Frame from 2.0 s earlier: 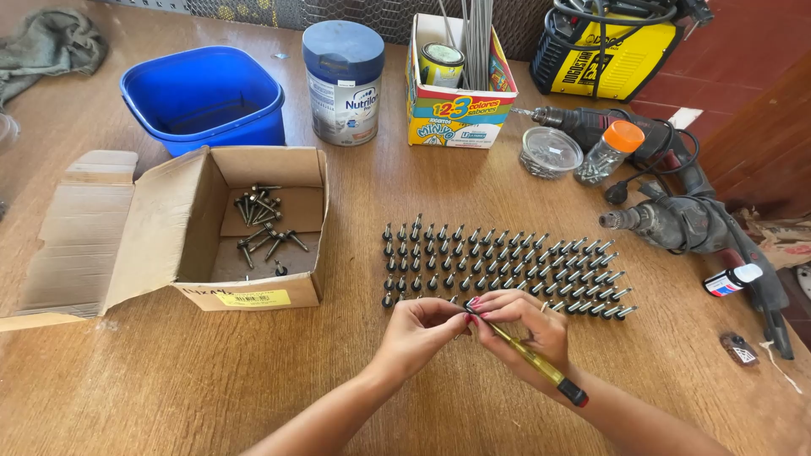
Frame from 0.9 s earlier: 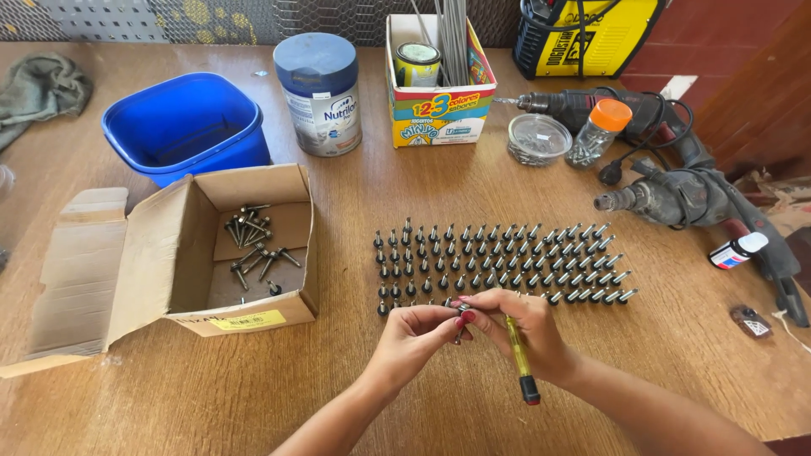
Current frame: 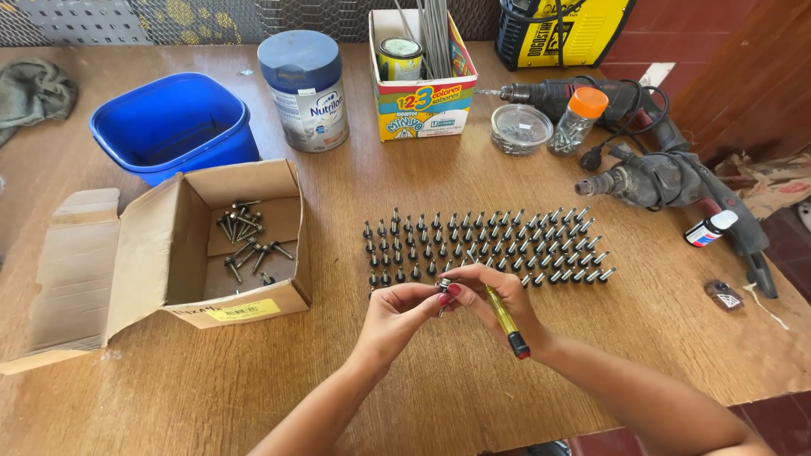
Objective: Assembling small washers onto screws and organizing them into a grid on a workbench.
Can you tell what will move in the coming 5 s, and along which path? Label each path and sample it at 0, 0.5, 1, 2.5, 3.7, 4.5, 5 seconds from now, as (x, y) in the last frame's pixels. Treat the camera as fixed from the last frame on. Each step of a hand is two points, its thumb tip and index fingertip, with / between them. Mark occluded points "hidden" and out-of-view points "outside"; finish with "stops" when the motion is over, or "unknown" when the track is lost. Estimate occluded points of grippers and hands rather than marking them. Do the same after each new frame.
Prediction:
yellow screwdriver with black and red cap: (502, 313) (497, 314) (500, 313) (527, 314) (506, 316) (519, 332) (523, 324)
left hand: (445, 300)/(449, 293) (456, 309)/(454, 303) (441, 294)/(449, 291) (442, 291)/(462, 304) (450, 304)/(453, 295) stops
right hand: (453, 293)/(442, 280) (449, 300)/(451, 296) (452, 294)/(446, 287) (483, 274)/(463, 264) (449, 317)/(451, 317) (464, 310)/(467, 295) (465, 308)/(468, 299)

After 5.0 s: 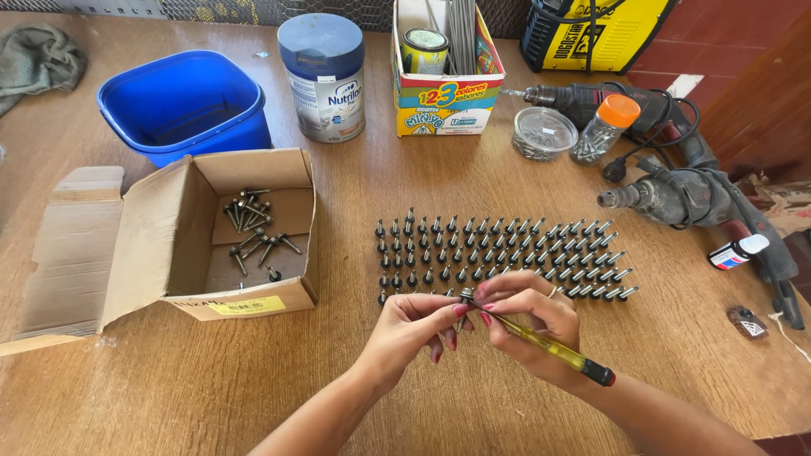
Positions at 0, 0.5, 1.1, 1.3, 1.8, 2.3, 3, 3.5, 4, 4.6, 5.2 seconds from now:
yellow screwdriver with black and red cap: (547, 345) (546, 350) (546, 352) (546, 352) (544, 355) (536, 351) (536, 351) (535, 347) (531, 356) stops

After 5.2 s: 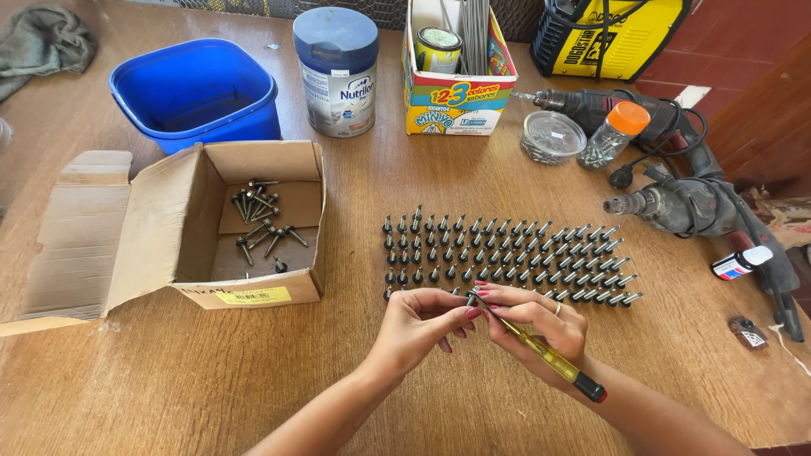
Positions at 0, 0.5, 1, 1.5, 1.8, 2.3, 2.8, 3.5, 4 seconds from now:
yellow screwdriver with black and red cap: (545, 353) (543, 348) (540, 349) (541, 348) (540, 353) (578, 337) (529, 335) (517, 343) (507, 380)
metal screw with black washer: (470, 301) (469, 301) (466, 299) (471, 298) (469, 302) (464, 286) (475, 297) (466, 298) (401, 241)
left hand: (475, 313)/(473, 309) (469, 306)/(479, 316) (472, 311)/(465, 311) (468, 305)/(478, 318) (473, 312)/(476, 315) (470, 304)/(471, 299) (474, 317)/(480, 300) (474, 311)/(482, 308) (411, 253)/(415, 246)
right hand: (482, 318)/(493, 317) (482, 317)/(491, 313) (478, 319)/(487, 313) (481, 315)/(490, 313) (479, 319)/(488, 316) (529, 299)/(517, 278) (476, 318)/(461, 324) (463, 328)/(460, 323) (461, 355)/(455, 330)

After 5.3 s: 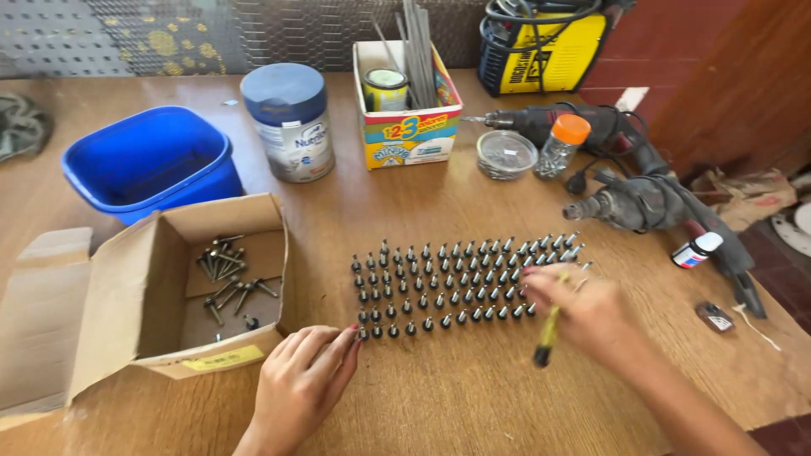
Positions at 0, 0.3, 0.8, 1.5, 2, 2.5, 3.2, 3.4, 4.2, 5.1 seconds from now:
yellow screwdriver with black and red cap: (550, 324) (634, 315) (625, 323) (482, 383) (517, 409) (518, 355) (515, 379) (514, 380) (517, 385) (518, 390)
metal screw with black washer: hidden hidden (601, 299) (441, 333) (428, 339) (434, 348) (435, 357) stops
left hand: (358, 341)/(353, 333) (350, 333)/(349, 328) (369, 337)/(366, 327) (439, 345)/(452, 345) (430, 342)/(434, 343) (434, 346)/(447, 349) (438, 350)/(447, 355) stops
right hand: (527, 294)/(525, 281) (620, 304)/(611, 284) (608, 314)/(602, 300) (452, 363)/(456, 355) (476, 362)/(448, 348) (459, 354)/(454, 343) (452, 363)/(466, 361) (451, 361)/(466, 361) (452, 362)/(468, 364) (455, 367)/(468, 366)

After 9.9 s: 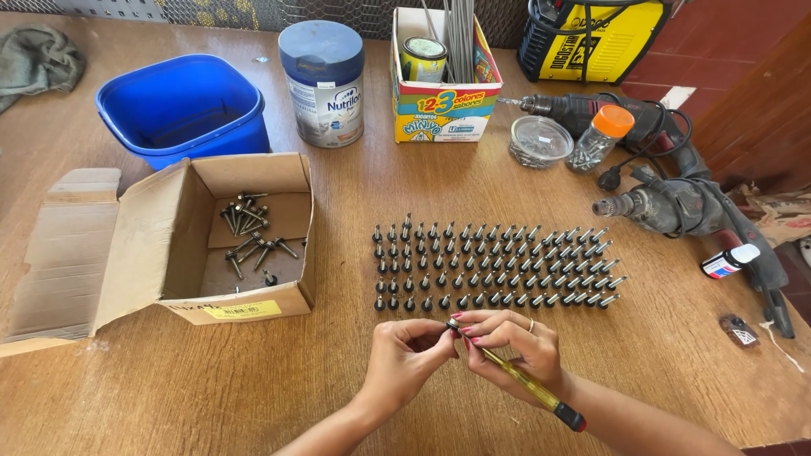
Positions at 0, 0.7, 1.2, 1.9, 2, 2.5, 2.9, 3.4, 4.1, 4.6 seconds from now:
left hand: (455, 336)/(459, 346) (454, 331)/(459, 334) (454, 331)/(458, 335) (457, 338)/(457, 339) (461, 338)/(458, 338) (453, 326)/(463, 335) stops

